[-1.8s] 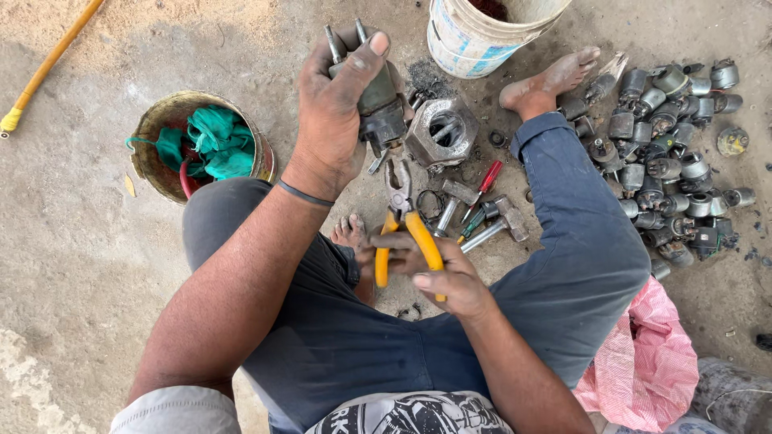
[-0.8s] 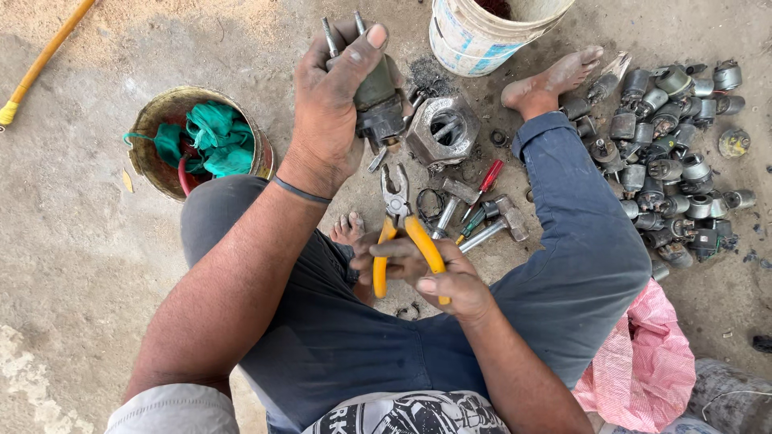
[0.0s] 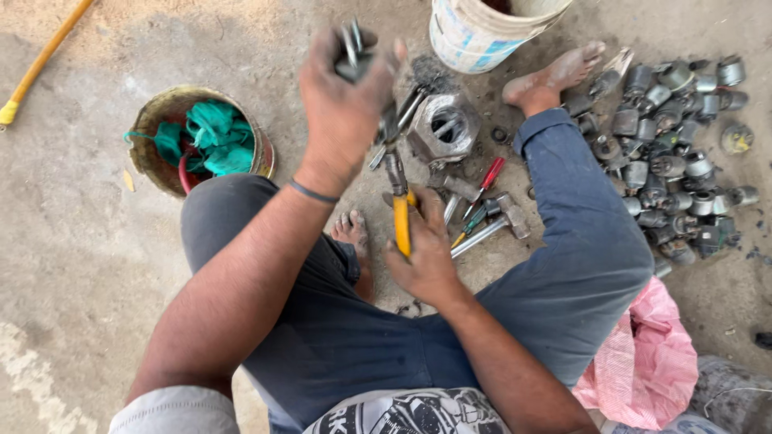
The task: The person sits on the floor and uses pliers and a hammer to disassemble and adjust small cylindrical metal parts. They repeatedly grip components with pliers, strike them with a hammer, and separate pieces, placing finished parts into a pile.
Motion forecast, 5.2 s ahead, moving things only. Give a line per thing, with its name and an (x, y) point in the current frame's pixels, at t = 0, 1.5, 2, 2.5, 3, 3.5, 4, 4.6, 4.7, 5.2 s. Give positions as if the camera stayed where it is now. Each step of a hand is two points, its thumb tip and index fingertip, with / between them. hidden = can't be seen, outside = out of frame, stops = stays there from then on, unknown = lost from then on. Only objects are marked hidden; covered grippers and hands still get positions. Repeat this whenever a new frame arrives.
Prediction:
dark green cylindrical solenoid with studs: (365, 80) (383, 96) (372, 89) (382, 95) (370, 82) (376, 95) (362, 79) (380, 96) (385, 97) (379, 97)
yellow-handled pliers: (401, 205) (413, 227) (399, 220) (420, 220) (410, 207) (402, 229) (410, 198) (413, 225) (414, 225) (399, 229)
left hand: (399, 47)/(372, 46) (376, 46)/(391, 44) (376, 36)/(369, 29) (378, 44)/(387, 41) (398, 46)/(373, 36) (374, 42)/(376, 37) (401, 51)/(372, 39) (376, 45)/(386, 40) (381, 49)/(389, 41) (383, 44)/(378, 43)
right hand: (384, 246)/(389, 200) (449, 275)/(394, 249) (403, 270)/(378, 226) (453, 274)/(397, 259) (398, 250)/(395, 217) (425, 285)/(374, 256) (390, 254)/(391, 229) (444, 278)/(387, 257) (444, 279)/(388, 263) (404, 280)/(371, 244)

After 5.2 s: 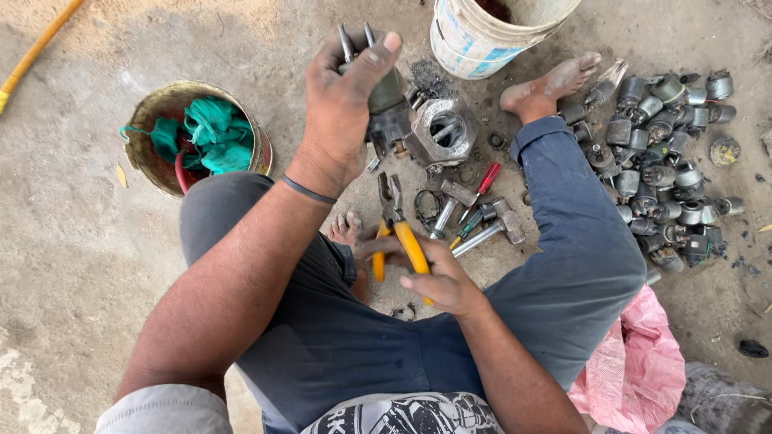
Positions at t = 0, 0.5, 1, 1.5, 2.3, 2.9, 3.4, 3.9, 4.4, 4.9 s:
dark green cylindrical solenoid with studs: (384, 99) (376, 78) (448, 131) (450, 145) (455, 147) (449, 133) (457, 140) (458, 146) (455, 145) (468, 146)
yellow-handled pliers: (397, 231) (413, 205) (420, 223) stops
left hand: (390, 47)/(385, 46) (414, 63)/(388, 54) (483, 138)/(458, 104) (487, 137)/(468, 117) (479, 153)/(452, 129) (485, 139)/(449, 118) (488, 143)/(447, 122) (489, 148)/(449, 126) (489, 146)/(446, 128) (501, 157)/(460, 130)
right hand: (403, 282)/(371, 246) (396, 251)/(401, 227) (434, 201)/(426, 187) (438, 200)/(445, 194) (459, 196)/(456, 181) (464, 191)/(460, 188) (467, 183)/(461, 182) (461, 188)/(460, 189) (457, 191)/(456, 191) (474, 193)/(463, 195)

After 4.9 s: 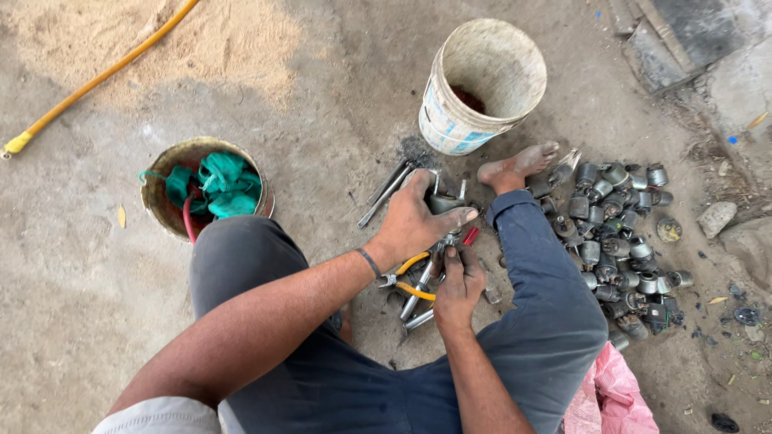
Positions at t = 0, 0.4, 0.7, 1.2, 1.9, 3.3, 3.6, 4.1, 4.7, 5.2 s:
dark green cylindrical solenoid with studs: (445, 209) (432, 190) (394, 167) (382, 176) (383, 150) (382, 151) (381, 162) (390, 174) (398, 181) (422, 182)
yellow-handled pliers: (404, 278) (404, 278) (404, 278) (404, 278) (404, 278) (424, 243) (459, 232) (430, 239) (421, 253) (430, 255)
left hand: (472, 219)/(439, 195) (459, 190)/(430, 173) (417, 148)/(399, 148) (392, 144)/(384, 146) (397, 128)/(385, 130) (396, 129)/(389, 130) (391, 133)/(389, 143) (404, 147)/(401, 154) (422, 171)/(406, 166) (418, 166)/(427, 160)
right hand: (451, 250)/(441, 252) (449, 245)/(441, 248) (542, 265)/(546, 250) (549, 328)/(544, 326) (458, 217)/(463, 223) (423, 235)/(418, 237) (440, 253)/(432, 243) (421, 257)/(429, 245) (409, 266)/(427, 267) (407, 272)/(416, 270)

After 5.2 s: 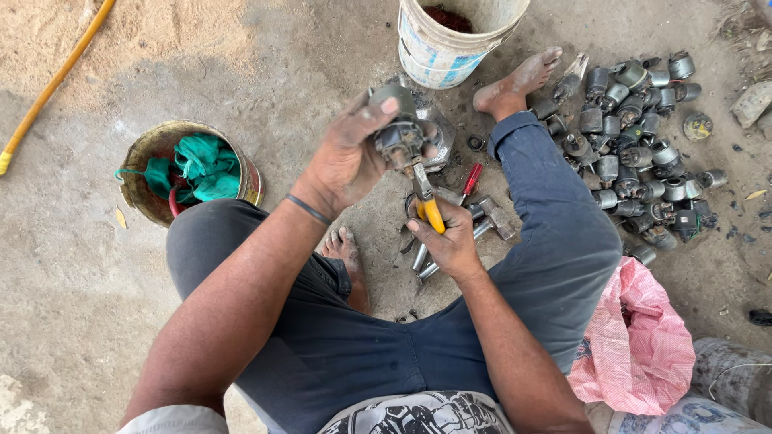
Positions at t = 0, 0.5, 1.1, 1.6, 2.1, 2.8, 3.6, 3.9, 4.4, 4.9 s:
dark green cylindrical solenoid with studs: (396, 123) (363, 116) (342, 101) (365, 113) (372, 110) (375, 115) (373, 107) (357, 111) (376, 130) (372, 120)
yellow-handled pliers: (426, 201) (410, 199) (411, 226) (463, 111) (383, 228) (392, 242) (379, 251) (366, 247) stops
left hand: (385, 105)/(400, 96) (378, 97)/(366, 101) (325, 63)/(345, 67) (349, 73)/(368, 82) (335, 66)/(380, 71) (345, 82)/(386, 100) (356, 84)/(365, 77) (326, 79)/(362, 97) (360, 84)/(374, 102) (343, 81)/(368, 103)
right hand: (404, 224)/(414, 220) (405, 207)/(419, 212) (389, 243)/(398, 249) (451, 142)/(450, 132) (388, 248)/(395, 234) (395, 252)/(411, 251) (388, 241)/(396, 236) (402, 240)/(406, 241) (454, 237)/(453, 234) (457, 207)/(461, 206)

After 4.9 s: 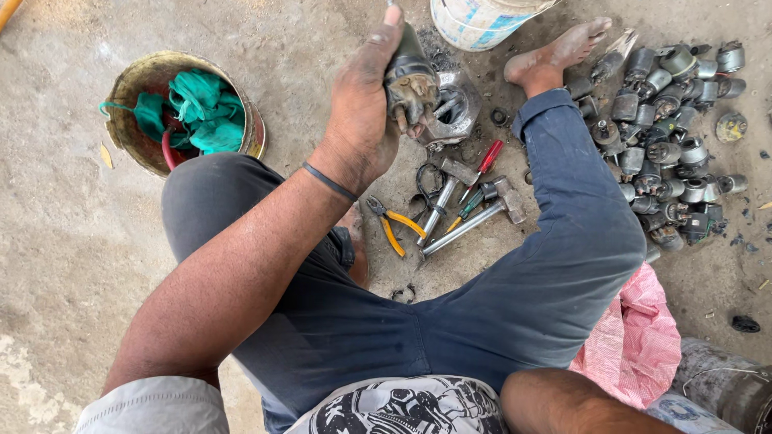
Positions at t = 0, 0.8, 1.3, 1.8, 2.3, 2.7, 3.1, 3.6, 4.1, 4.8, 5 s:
dark green cylindrical solenoid with studs: (410, 77) (418, 92) (414, 56) (388, 36) (414, 72) (423, 119) (402, 64) (438, 74) (438, 72) (422, 83) (427, 82)
yellow-handled pliers: (392, 222) (388, 226) (396, 210) (451, 166) (437, 170) (411, 221) (413, 197) (450, 163) (452, 166) (435, 176) (436, 176)
left hand: (385, 24)/(407, 56) (402, 54)/(410, 61) (420, 10)/(419, 16) outside (447, 49)/(434, 35) (448, 160)/(467, 110) (435, 42)/(430, 28) (458, 63)/(445, 30) (461, 68)/(453, 30) (449, 60)/(437, 39) (459, 64)/(445, 41)
right hand: (511, 196)/(515, 196) (381, 238)/(402, 210) (390, 215)/(398, 213) (428, 189)/(418, 181) (416, 197)/(424, 192) (419, 247)/(402, 253) (409, 237)/(394, 225) (429, 192)/(427, 178) (433, 198)/(436, 188) (431, 225)/(419, 199) (417, 217)/(410, 203)

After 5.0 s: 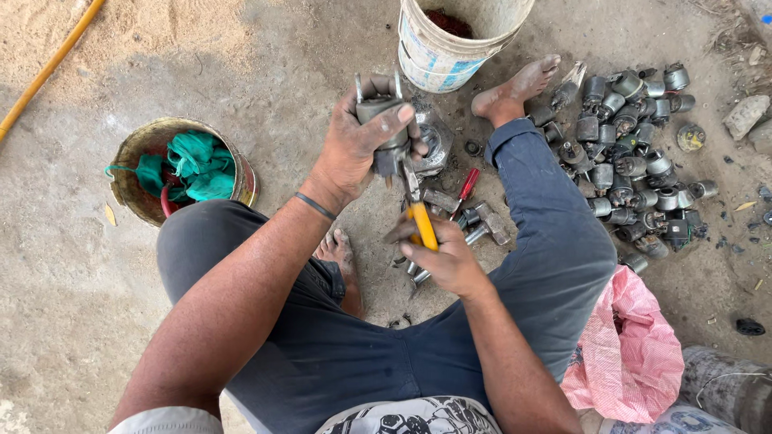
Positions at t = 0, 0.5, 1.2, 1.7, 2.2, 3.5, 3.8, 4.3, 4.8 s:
dark green cylindrical solenoid with studs: (385, 128) (384, 126) (434, 167) (431, 170) (432, 168) (418, 124) (402, 126) (414, 129) (411, 139)
yellow-handled pliers: (416, 209) (412, 210) (362, 185) stops
left hand: (408, 111)/(397, 93) (414, 115)/(399, 97) (465, 169)/(454, 140) (461, 171)/(451, 147) (460, 161)/(453, 143) (444, 111)/(431, 90) (424, 106)/(414, 90) (435, 113)/(424, 95) (435, 121)/(424, 104)
right hand: (395, 246)/(387, 234) (395, 247)/(388, 230) (438, 193)/(434, 185) (437, 199)/(433, 192) (447, 195)/(438, 184) (455, 162)/(445, 142) (444, 157)/(432, 139) (450, 160)/(436, 147) (448, 167)/(435, 156)

